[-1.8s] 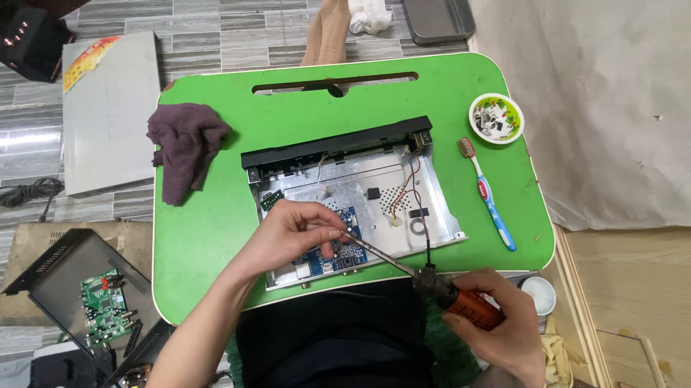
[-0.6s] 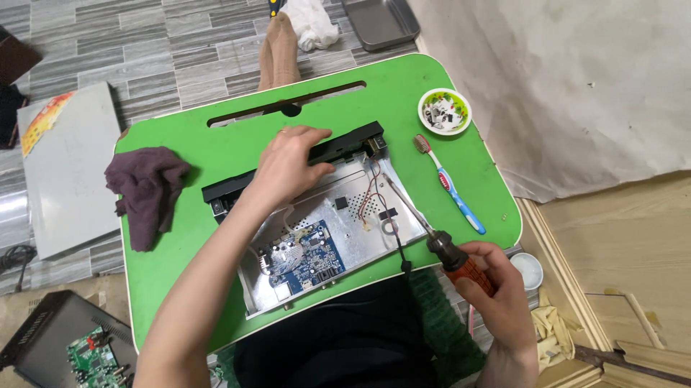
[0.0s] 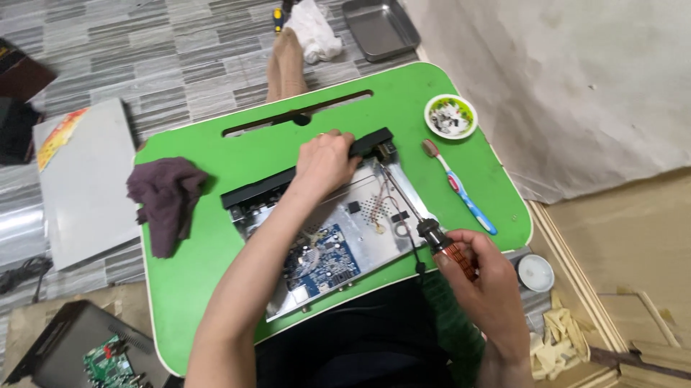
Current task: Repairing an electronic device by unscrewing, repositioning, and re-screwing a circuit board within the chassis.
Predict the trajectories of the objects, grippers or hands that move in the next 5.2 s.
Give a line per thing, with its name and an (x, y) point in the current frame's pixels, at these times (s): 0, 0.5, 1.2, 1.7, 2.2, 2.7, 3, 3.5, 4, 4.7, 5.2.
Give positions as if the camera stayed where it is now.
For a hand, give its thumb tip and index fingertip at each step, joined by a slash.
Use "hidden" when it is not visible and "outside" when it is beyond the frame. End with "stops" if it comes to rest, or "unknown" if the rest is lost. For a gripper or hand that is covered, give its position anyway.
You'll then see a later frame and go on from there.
orange-handled screwdriver: (432, 233) (413, 222) (407, 210) (402, 206) (401, 205) (404, 201) (403, 201) (404, 202) (413, 194) stops
right hand: (440, 258)/(446, 239) (422, 242)/(425, 224) (413, 228)/(418, 216) (410, 221)/(415, 215) (411, 221)/(413, 215) (414, 218)/(418, 207) (409, 217)/(422, 203) (435, 257)/(418, 235) (428, 233)/(447, 215) (426, 221)/(444, 199) (419, 231)/(427, 198)

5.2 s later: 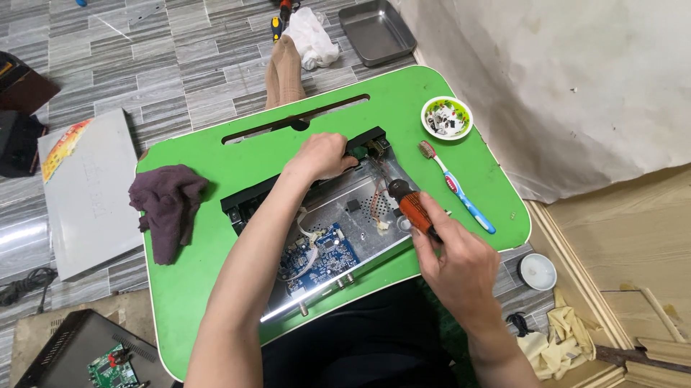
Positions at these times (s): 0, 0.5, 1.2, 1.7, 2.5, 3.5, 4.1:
right hand: (414, 229)/(421, 197) (419, 238)/(442, 196) (420, 241)/(453, 199) (429, 239)/(432, 205) (426, 226)/(441, 185) (424, 227)/(435, 203) (422, 231)/(444, 209)

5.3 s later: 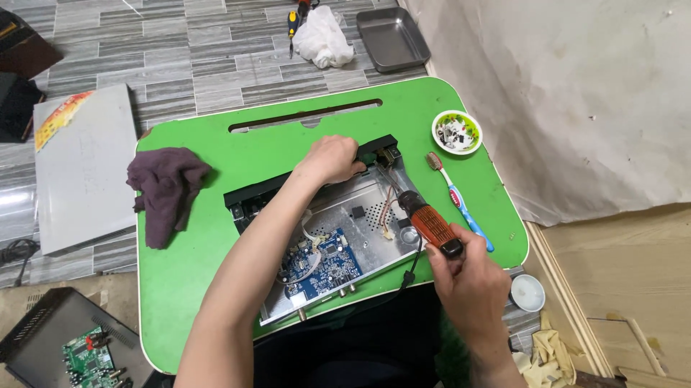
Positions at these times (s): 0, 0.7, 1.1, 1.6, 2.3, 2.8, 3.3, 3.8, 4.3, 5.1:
right hand: (430, 249)/(454, 229) (430, 252)/(441, 226) (439, 251)/(440, 225) (428, 251)/(446, 226) (429, 255)/(444, 229) (421, 257)/(441, 232) (415, 257)/(438, 235) (421, 255)/(445, 233) (417, 257)/(441, 232) (419, 262)/(443, 244)

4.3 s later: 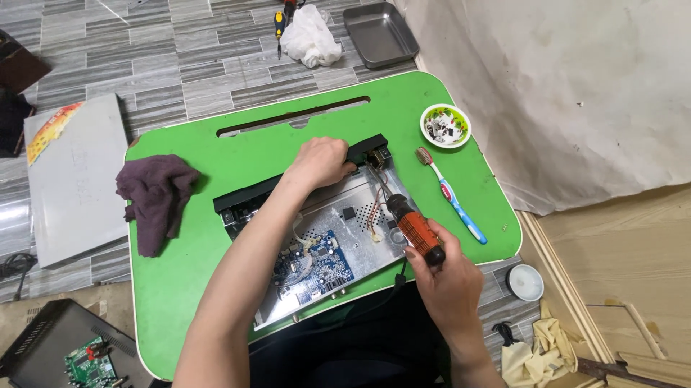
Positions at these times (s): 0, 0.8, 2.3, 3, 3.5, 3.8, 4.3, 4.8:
orange-handled screwdriver: (401, 208) (400, 212) (395, 221) (565, 204) (493, 70) (431, 74) (404, 93) (401, 94)
open metal chassis with black front panel: (321, 230) (321, 231) (322, 231) (324, 232) (324, 232) (324, 232) (330, 231) (337, 221)
left hand: (353, 168)/(335, 163) (355, 170)/(338, 161) (353, 168)/(336, 163) (329, 148)/(318, 121) (182, 202)/(186, 191) (223, 254)/(207, 211) (238, 240)/(226, 214) (241, 225)/(233, 202)
right hand: (408, 251)/(432, 226) (411, 256)/(434, 237) (403, 263)/(429, 239) (564, 268)/(547, 235) (525, 112)/(501, 128) (468, 104)/(446, 118) (440, 116)/(421, 125) (441, 118)/(422, 120)

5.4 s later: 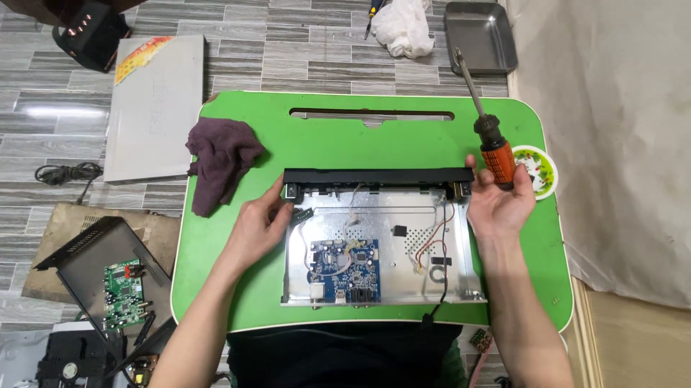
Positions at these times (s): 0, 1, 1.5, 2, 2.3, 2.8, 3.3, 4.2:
orange-handled screwdriver: (489, 131) (546, 132) (511, 126) (506, 129) (515, 129) (615, 133) (615, 133) (605, 133)
small green circuit board with white cable: (301, 216) (301, 216) (301, 216) (301, 216) (301, 216) (300, 212) (304, 195) (266, 152)
left hand: (285, 210)/(285, 178) (284, 207)/(281, 168) (284, 206)/(273, 168) (278, 203)/(274, 183) (282, 201)/(276, 195) (300, 224)/(290, 216) (296, 210)/(292, 215) (259, 165)/(256, 145)
right hand: (522, 168)/(502, 158) (576, 170)/(545, 184) (548, 164)/(518, 175) (543, 170)/(514, 173) (551, 169)/(520, 173) (630, 188)/(612, 159) (625, 188)/(600, 171) (620, 184)/(590, 172)

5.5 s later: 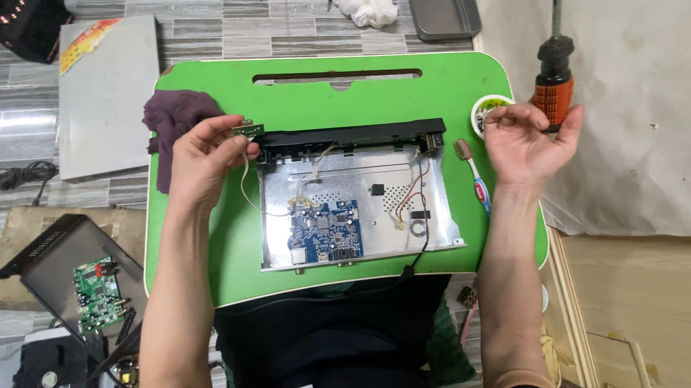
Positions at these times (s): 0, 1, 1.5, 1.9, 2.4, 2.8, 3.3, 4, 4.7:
orange-handled screwdriver: (555, 60) (565, 50) (552, 57) (454, 88) (450, 134) (445, 142) (444, 143) (433, 145) (433, 145)
small green circuit board with white cable: (248, 130) (247, 130) (274, 139) (275, 139) (298, 163) (364, 199) (367, 191) (364, 181) (336, 178)
left hand: (244, 138)/(242, 121) (239, 136)/(237, 116) (260, 148)/(257, 140) (260, 146)/(258, 139) (284, 172)/(290, 163) (348, 210)/(350, 188) (351, 202)/(353, 192) (346, 188)/(345, 182) (269, 160)/(262, 130)
right hand: (578, 110)/(549, 108) (572, 110)/(552, 111) (577, 109)/(551, 105) (485, 110)/(490, 97) (460, 174)/(476, 147) (444, 185)/(458, 149) (445, 185)/(461, 156) (360, 197)/(354, 200) (341, 183)/(346, 194)

